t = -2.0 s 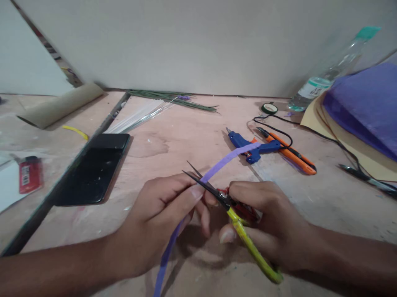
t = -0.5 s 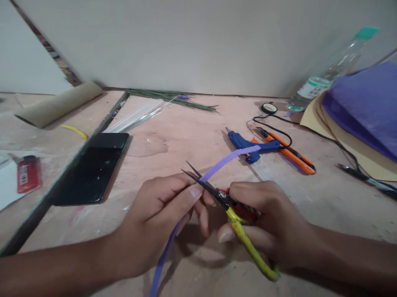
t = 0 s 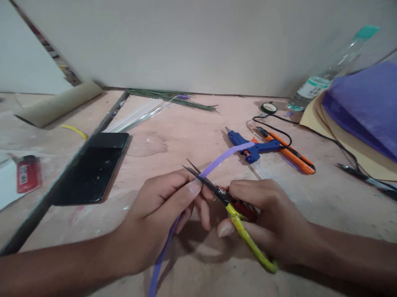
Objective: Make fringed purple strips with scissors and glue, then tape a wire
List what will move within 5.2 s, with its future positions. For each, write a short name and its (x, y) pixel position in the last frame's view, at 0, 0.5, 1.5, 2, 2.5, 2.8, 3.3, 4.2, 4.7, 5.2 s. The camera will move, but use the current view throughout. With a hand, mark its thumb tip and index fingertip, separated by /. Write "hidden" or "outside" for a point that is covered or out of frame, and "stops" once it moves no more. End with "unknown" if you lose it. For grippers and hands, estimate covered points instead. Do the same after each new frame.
scissors with yellow and red handles: (230, 209) (229, 212) (230, 212) (231, 210) (236, 214) (238, 211) (235, 213) (233, 216) stops
left hand: (206, 183)/(210, 204) (209, 186)/(211, 209) (208, 184)/(211, 206) (208, 183)/(212, 200) (207, 185)/(208, 208) (208, 185)/(205, 213) (208, 184)/(212, 204) (208, 188)/(211, 208) (207, 186)/(211, 207) (206, 186)/(207, 217)
right hand: (209, 227)/(250, 223) (207, 229)/(243, 223) (209, 229)/(246, 224) (210, 223)/(245, 223) (221, 247)/(214, 247) (236, 238)/(226, 260) (211, 233)/(233, 235) (211, 250)/(218, 238) (212, 246)/(240, 237) (208, 241)/(241, 231)

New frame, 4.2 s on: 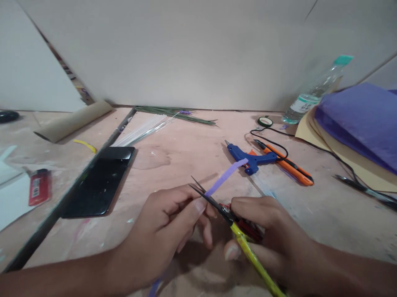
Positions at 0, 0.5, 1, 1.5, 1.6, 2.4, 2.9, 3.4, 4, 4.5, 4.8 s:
left hand: (210, 200)/(214, 220) (210, 199)/(214, 219) (209, 199)/(210, 229) (209, 199)/(217, 216) (210, 198)/(217, 215) (211, 200)/(216, 220) (210, 205)/(214, 228) (212, 208)/(209, 235) (209, 199)/(210, 232) (214, 208)/(210, 234) (211, 206)/(208, 232)
right hand: (215, 263)/(221, 251) (215, 258)/(243, 251) (212, 253)/(244, 244) (215, 255)/(247, 249) (213, 256)/(252, 246) (215, 252)/(257, 247) (213, 256)/(254, 246) (218, 258)/(261, 249) (216, 256)/(255, 251) (216, 256)/(260, 248) (217, 255)/(259, 247)

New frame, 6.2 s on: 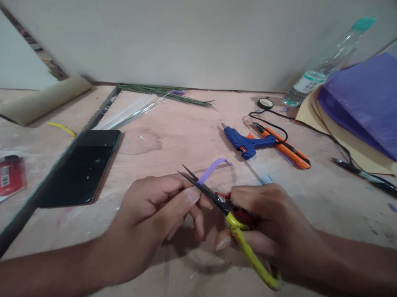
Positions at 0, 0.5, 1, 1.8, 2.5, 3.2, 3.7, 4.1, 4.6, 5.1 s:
left hand: (202, 192)/(200, 223) (199, 187)/(202, 220) (200, 191)/(199, 226) (200, 189)/(199, 224) (202, 192)/(198, 229) (200, 189)/(203, 218) (201, 191)/(200, 223) (201, 191)/(203, 226) (201, 189)/(201, 230) (204, 192)/(202, 233)
right hand: (209, 236)/(252, 230) (205, 235)/(243, 231) (208, 238)/(248, 231) (205, 238)/(246, 231) (207, 238)/(253, 229) (205, 239)/(247, 231) (206, 237)/(249, 229) (209, 236)/(254, 230) (207, 234)/(247, 230) (208, 236)/(254, 230)

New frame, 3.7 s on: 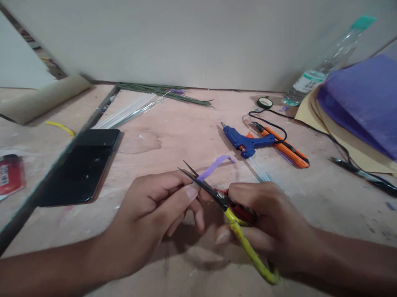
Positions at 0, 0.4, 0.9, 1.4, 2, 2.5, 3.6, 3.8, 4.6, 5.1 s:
left hand: (201, 190)/(200, 222) (201, 190)/(202, 224) (200, 187)/(200, 228) (203, 190)/(202, 231) (201, 185)/(202, 217) (202, 189)/(202, 223) (202, 186)/(201, 222) (202, 186)/(201, 224) (202, 184)/(204, 201) (201, 188)/(205, 217)

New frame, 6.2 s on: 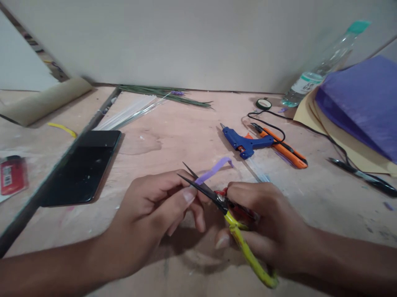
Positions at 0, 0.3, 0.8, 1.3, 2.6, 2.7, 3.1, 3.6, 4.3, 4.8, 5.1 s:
narrow purple strip: (210, 173) (210, 168) (209, 167) (210, 166) (211, 170) (211, 169) (212, 168) (209, 162) (212, 169) (209, 164) (213, 171)
left hand: (200, 190)/(204, 221) (199, 189)/(203, 210) (200, 185)/(204, 205) (200, 185)/(201, 207) (201, 189)/(203, 210) (202, 189)/(203, 212) (202, 187)/(203, 208) (199, 184)/(204, 203) (199, 193)/(200, 224) (199, 186)/(207, 201) (203, 189)/(211, 205)
right hand: (206, 238)/(249, 227) (214, 237)/(244, 248) (212, 236)/(243, 246) (208, 244)/(214, 251) (210, 265)/(220, 253) (212, 261)/(236, 256) (210, 260)/(250, 246) (205, 254)/(245, 239) (206, 250)/(250, 238) (204, 243)/(249, 235) (205, 243)/(247, 231)

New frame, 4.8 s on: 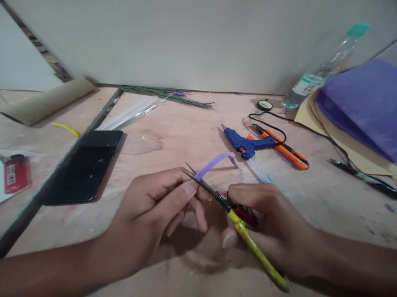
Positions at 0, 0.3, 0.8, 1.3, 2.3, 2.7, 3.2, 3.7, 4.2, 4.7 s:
narrow purple strip: (211, 164) (215, 171) (215, 166) (215, 167) (214, 165) (215, 170) (216, 172) (215, 172) (216, 171) (206, 158)
left hand: (201, 185)/(208, 201) (205, 189)/(212, 205) (206, 190)/(209, 207) (203, 183)/(207, 204) (203, 185)/(207, 206) (205, 187)/(211, 208) (206, 190)/(209, 214) (207, 192)/(211, 214) (207, 190)/(211, 210) (198, 179)/(202, 200)
right hand: (206, 242)/(250, 235) (207, 242)/(248, 231) (208, 237)/(252, 233) (219, 231)/(247, 238) (212, 240)/(246, 238) (218, 242)/(237, 245) (220, 245)/(242, 256) (218, 255)/(246, 252) (218, 253)/(239, 251) (213, 237)/(232, 238)

